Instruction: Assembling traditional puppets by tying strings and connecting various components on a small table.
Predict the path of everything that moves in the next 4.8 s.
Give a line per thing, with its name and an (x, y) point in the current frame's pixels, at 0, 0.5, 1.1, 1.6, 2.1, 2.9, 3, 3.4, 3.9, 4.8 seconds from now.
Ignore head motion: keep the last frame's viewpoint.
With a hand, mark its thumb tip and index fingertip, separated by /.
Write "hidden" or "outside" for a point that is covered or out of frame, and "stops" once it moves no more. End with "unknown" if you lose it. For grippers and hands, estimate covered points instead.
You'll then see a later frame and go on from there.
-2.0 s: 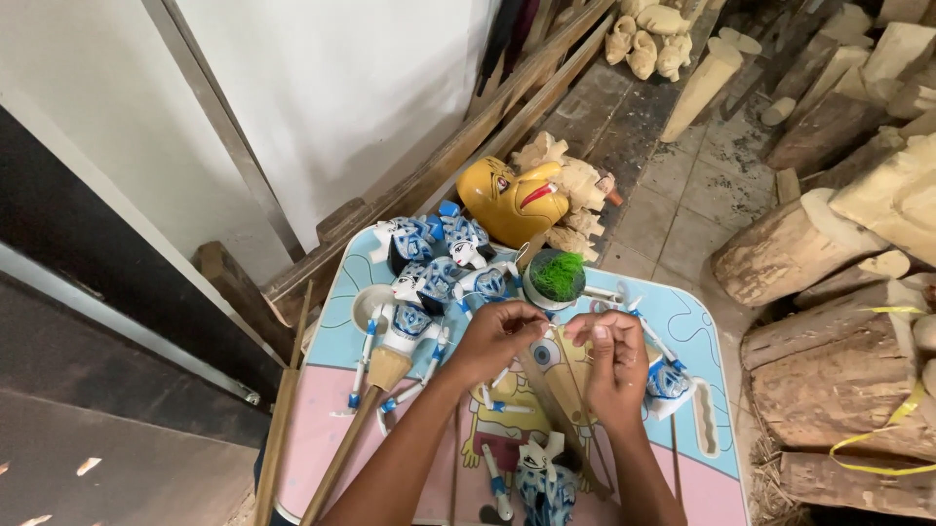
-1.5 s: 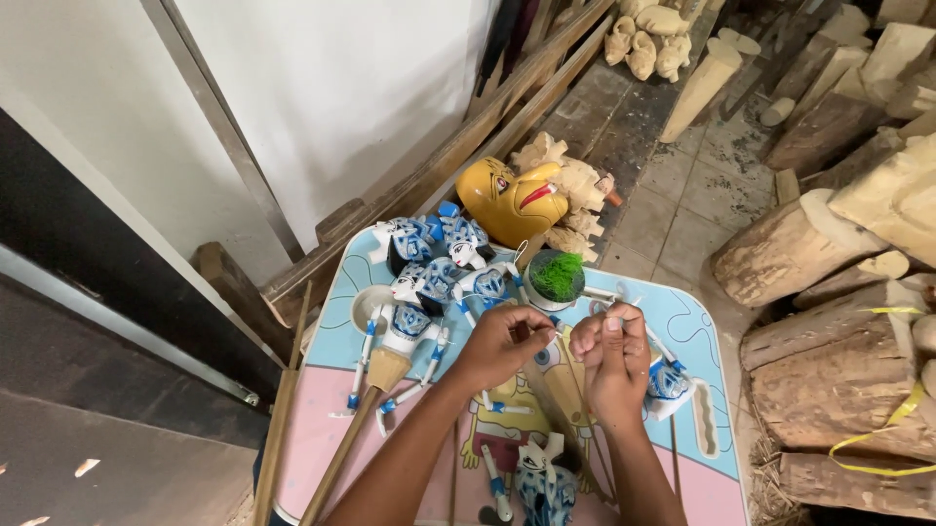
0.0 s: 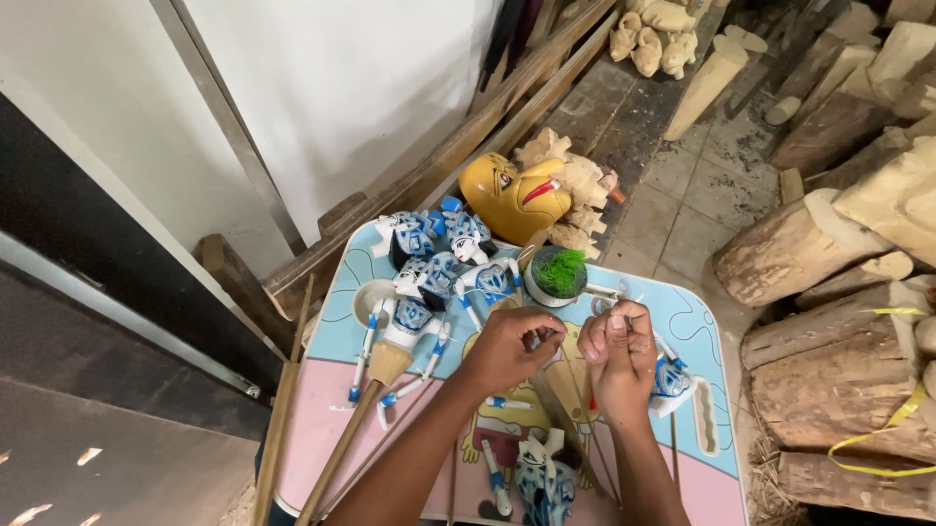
thin white string: (573, 335) (576, 335) (579, 336) (584, 341) (599, 353) (575, 338) (577, 337) (603, 348) (561, 349) (552, 339)
left hand: (562, 337)/(566, 332) (564, 337)/(572, 334) (561, 341)/(567, 334) (566, 339)/(577, 339) (560, 335)/(570, 334) (562, 339)/(570, 335) (562, 339)/(568, 340) (568, 345)/(577, 319) (484, 273)/(482, 261) (540, 340)/(545, 333)
right hand: (616, 317)/(612, 312) (616, 317)/(611, 315) (625, 320)/(619, 318) (622, 322)/(616, 322) (639, 321)/(644, 307) (577, 341)/(575, 338) (579, 345)/(576, 343) (649, 315)/(642, 313) (571, 329)/(565, 336) (559, 336)/(553, 340)

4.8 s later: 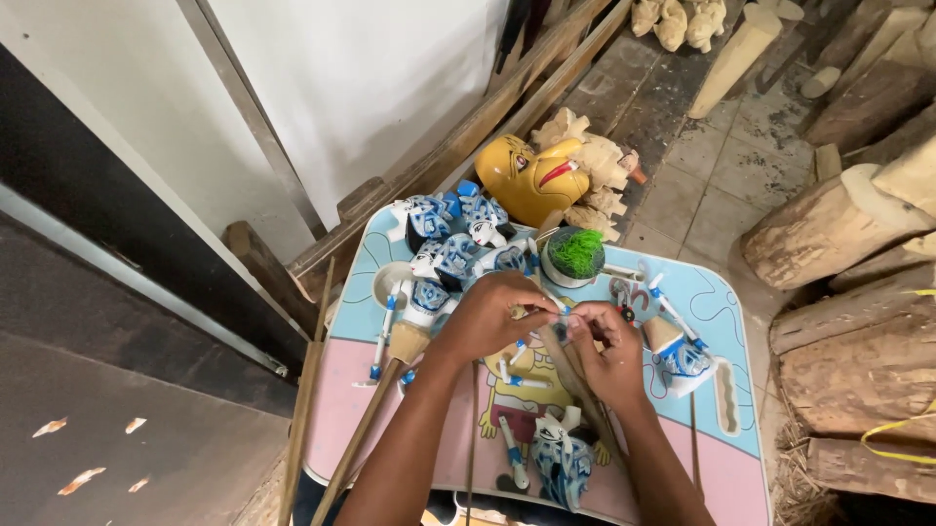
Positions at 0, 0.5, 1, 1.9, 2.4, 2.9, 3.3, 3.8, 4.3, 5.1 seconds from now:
white and blue puppet forearm: (516, 352) (516, 352) (516, 352) (531, 341) (540, 329) (551, 308) (554, 306) (549, 312) (556, 297) (546, 301)
left hand: (555, 320)/(560, 313) (553, 317)/(560, 309) (550, 297)/(554, 295) (524, 340)/(535, 331) (536, 327)/(548, 321) (546, 308)/(556, 307) (550, 309)/(559, 310) (547, 323)/(557, 313) (551, 303)/(567, 296) (557, 311)/(561, 317)
right hand: (575, 317)/(569, 320) (583, 313)/(580, 314) (586, 310)/(579, 313) (580, 329)/(587, 342) (571, 321)/(560, 325) (569, 316)/(575, 307) (568, 317)/(566, 312) (576, 312)/(580, 304) (582, 311)/(582, 301) (573, 312)/(570, 300)

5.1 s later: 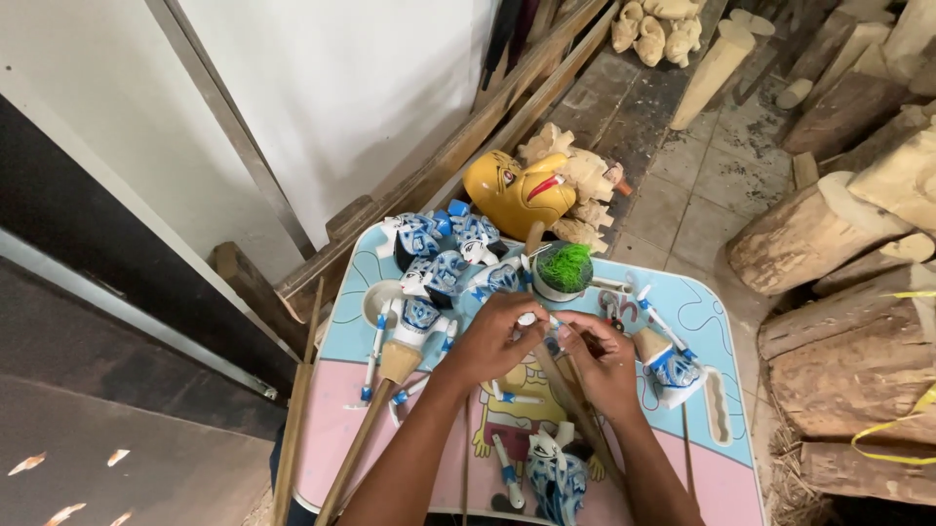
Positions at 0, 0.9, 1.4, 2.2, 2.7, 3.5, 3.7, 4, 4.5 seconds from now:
white and blue puppet forearm: (532, 319) (524, 315) (526, 318) (513, 303) stops
left hand: (546, 325)/(549, 331) (542, 322)/(543, 326) (546, 326)/(555, 327) (533, 313)/(534, 314) (556, 330)/(558, 316) (535, 306)/(539, 319) (533, 303)/(538, 314) (544, 304)/(547, 309) (541, 305)/(547, 309)
right hand: (562, 326)/(558, 313) (554, 332)/(564, 324) (556, 333)/(557, 331) (572, 325)/(569, 330) (572, 326)/(566, 331) (575, 322)/(569, 325) (566, 326)/(556, 324) (558, 327)/(546, 333) (545, 331)/(558, 300)

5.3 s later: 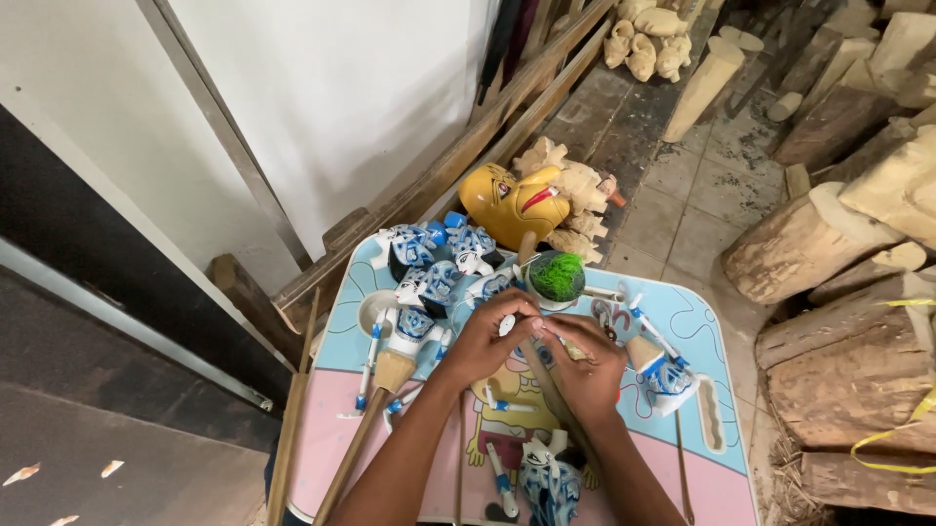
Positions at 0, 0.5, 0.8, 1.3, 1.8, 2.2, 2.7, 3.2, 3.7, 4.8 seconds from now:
white and blue puppet forearm: (507, 323) (505, 323) (501, 317) (500, 316) (518, 321) (534, 324) (534, 323) (535, 325) stops
left hand: (543, 320)/(542, 325) (541, 317)/(536, 321) (535, 306)/(535, 317) (532, 306)/(531, 319) (533, 324)/(525, 314) (542, 331)/(547, 315) (546, 327)/(551, 320) (550, 328)/(554, 323) stops

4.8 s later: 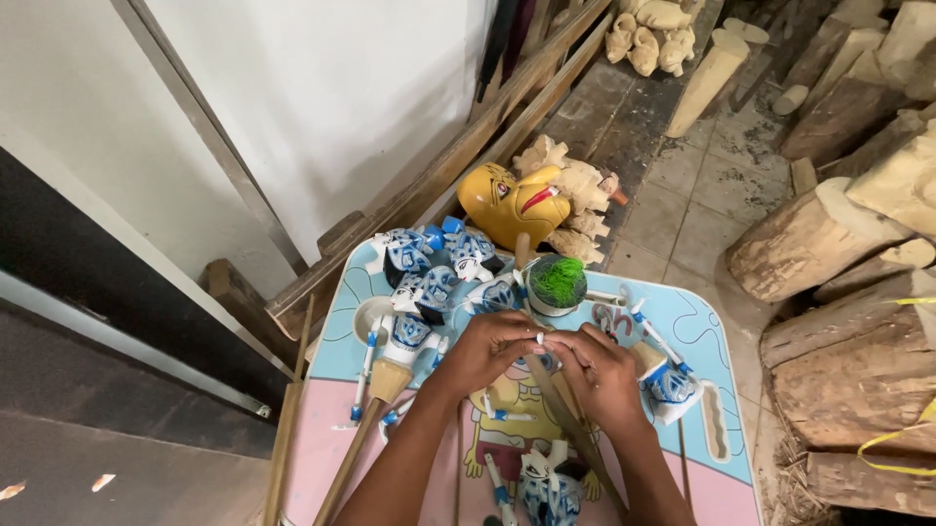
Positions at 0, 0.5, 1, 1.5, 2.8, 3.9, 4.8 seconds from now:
left hand: (545, 346)/(552, 337) (549, 350)/(555, 331) (548, 351)/(546, 335) (549, 353)/(553, 336) (536, 332)/(539, 323) (536, 335)/(541, 325) (532, 336)/(533, 333)

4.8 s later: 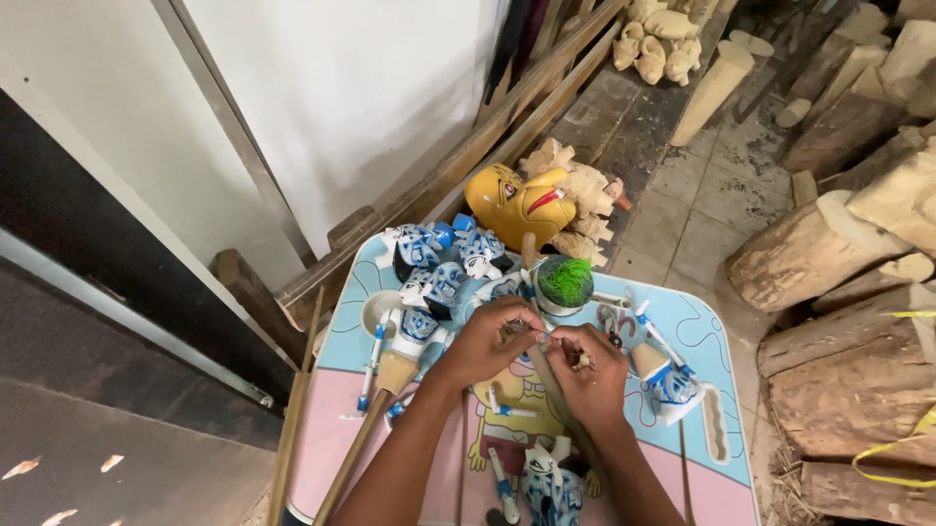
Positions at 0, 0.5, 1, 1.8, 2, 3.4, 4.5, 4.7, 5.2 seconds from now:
thin white string: (546, 335) (538, 335) (542, 342) (543, 354) (544, 355) (548, 354) (588, 342) (590, 358) (560, 332)
white and blue puppet forearm: (543, 343) (538, 339) (530, 340) (522, 348) (522, 347) (534, 359) (534, 356) (532, 357) hidden
left hand: (539, 334)/(540, 331) (528, 336)/(531, 335) (528, 344)/(534, 328) (495, 302)/(503, 291) (505, 307)/(508, 296) (536, 364)/(547, 354) (533, 364)/(547, 352) (532, 366)/(551, 345) (524, 352)/(547, 332)
right hand: (555, 339)/(550, 339) (548, 343)/(541, 335) (559, 349)/(550, 342) (550, 360)/(546, 360) (548, 361)/(545, 361) (561, 362)/(550, 348) (623, 336)/(618, 329) (611, 325)/(608, 320) (583, 327)/(582, 321)

